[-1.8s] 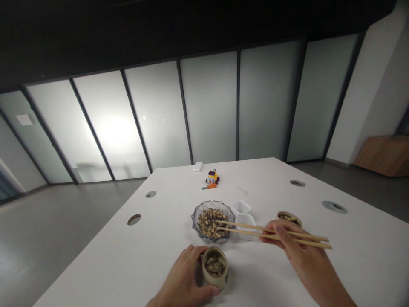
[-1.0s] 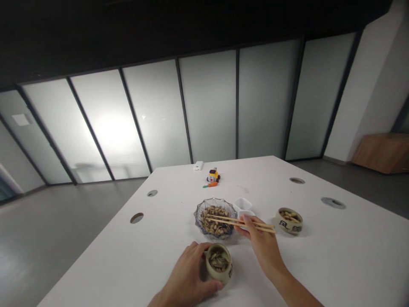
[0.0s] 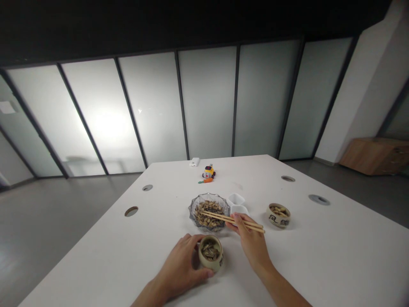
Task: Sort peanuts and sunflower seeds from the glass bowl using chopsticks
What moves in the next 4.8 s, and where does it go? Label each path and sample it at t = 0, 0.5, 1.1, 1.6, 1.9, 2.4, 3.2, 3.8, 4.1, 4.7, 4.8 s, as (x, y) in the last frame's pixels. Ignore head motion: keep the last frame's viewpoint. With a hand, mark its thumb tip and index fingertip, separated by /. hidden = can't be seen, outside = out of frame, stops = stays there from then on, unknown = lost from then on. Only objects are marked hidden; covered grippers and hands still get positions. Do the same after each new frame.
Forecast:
pair of wooden chopsticks: (233, 221) (238, 222) (247, 216) (247, 225) (246, 219) (237, 223) (248, 215) (253, 215) (236, 220) stops
right hand: (235, 213)/(230, 217) (238, 212)/(233, 219) (249, 205)/(243, 211) (254, 206)/(250, 218) (246, 208)/(241, 216) (234, 217)/(231, 222) (252, 206)/(247, 212) (251, 206)/(246, 212) (233, 216)/(230, 220) stops

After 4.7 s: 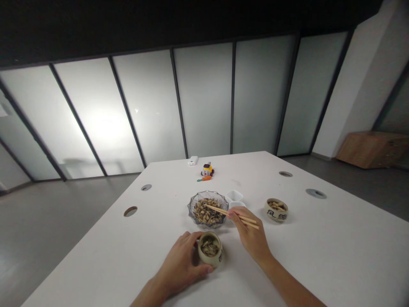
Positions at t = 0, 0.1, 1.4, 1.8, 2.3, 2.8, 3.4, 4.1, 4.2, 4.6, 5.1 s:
pair of wooden chopsticks: (231, 215) (232, 215) (237, 254) (233, 259) (243, 229) (253, 209) (237, 214) (246, 225) (245, 226) (240, 216) (224, 222)
right hand: (229, 211)/(226, 217) (230, 210)/(227, 215) (239, 220)/(241, 236) (231, 230)/(236, 243) (250, 207)/(249, 219) (252, 199)/(248, 206) (233, 211)/(229, 214) (250, 206)/(247, 220) (248, 206)/(245, 221) (243, 206)/(237, 213) (222, 219)/(218, 221)

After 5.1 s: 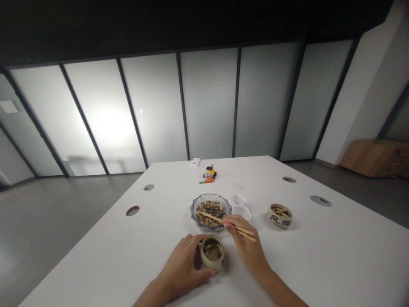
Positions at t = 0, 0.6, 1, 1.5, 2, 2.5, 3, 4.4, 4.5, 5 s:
pair of wooden chopsticks: (228, 225) (231, 223) (246, 219) (247, 229) (253, 222) (253, 219) (238, 230) stops
right hand: (227, 222)/(221, 224) (231, 217)/(226, 222) (247, 208)/(241, 204) (251, 212)/(248, 215) (256, 209)/(253, 212) (253, 209)/(250, 211) (237, 223)/(228, 221) stops

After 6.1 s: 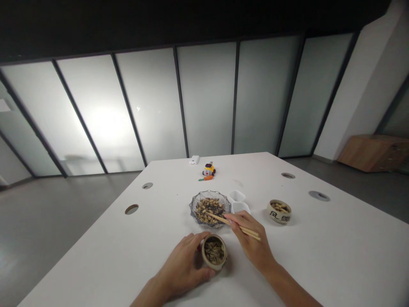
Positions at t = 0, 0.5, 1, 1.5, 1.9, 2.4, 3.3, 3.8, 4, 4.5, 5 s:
pair of wooden chopsticks: (233, 225) (234, 226) (245, 217) (234, 225) (237, 226) (233, 229) (259, 221) (234, 225) (235, 224) (237, 224) (240, 222)
small green-beige ceramic cup with handle: (214, 253) (214, 251) (213, 250) (213, 249) (213, 249) (212, 248) (208, 246) stops
left hand: (217, 276)/(214, 238) (219, 276)/(214, 239) (216, 272)/(212, 237) (217, 271)/(212, 237) (217, 271)/(212, 237) (216, 270)/(212, 237) (207, 265)/(206, 235) stops
right hand: (232, 220)/(223, 216) (232, 221)/(223, 218) (243, 211)/(235, 208) (233, 220)/(224, 218) (234, 220)/(225, 217) (231, 224)/(221, 221) (257, 210)/(250, 209) (232, 221)/(223, 219) (234, 221)/(225, 218) (235, 219)/(226, 216) (238, 217)/(229, 214)

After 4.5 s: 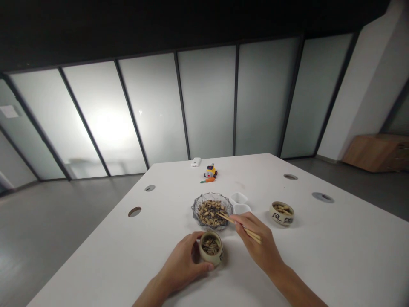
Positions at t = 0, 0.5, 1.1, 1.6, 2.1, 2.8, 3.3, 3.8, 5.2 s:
pair of wooden chopsticks: (240, 227) (243, 224) (240, 227) (241, 224) (248, 227) (233, 201) (220, 199) (222, 199) (235, 209)
right hand: (238, 222)/(229, 218) (241, 219)/(232, 217) (238, 222)/(229, 219) (240, 218)/(232, 215) (254, 211)/(247, 211) (234, 192)/(228, 194) (220, 191)/(213, 193) (221, 191)/(215, 193) (228, 199)/(221, 204)

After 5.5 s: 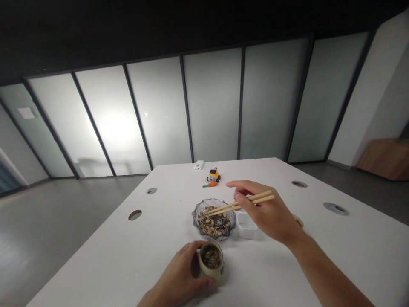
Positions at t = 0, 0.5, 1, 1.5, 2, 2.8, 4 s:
pair of wooden chopsticks: (241, 204) (225, 210) (223, 211) (223, 211) (223, 209) (237, 226) (226, 210)
right hand: (235, 193)/(224, 191) (222, 202)/(216, 206) (221, 204)/(214, 206) (220, 204)/(214, 207) (221, 204)/(214, 207) (233, 211)/(224, 216) (223, 201)/(217, 204)

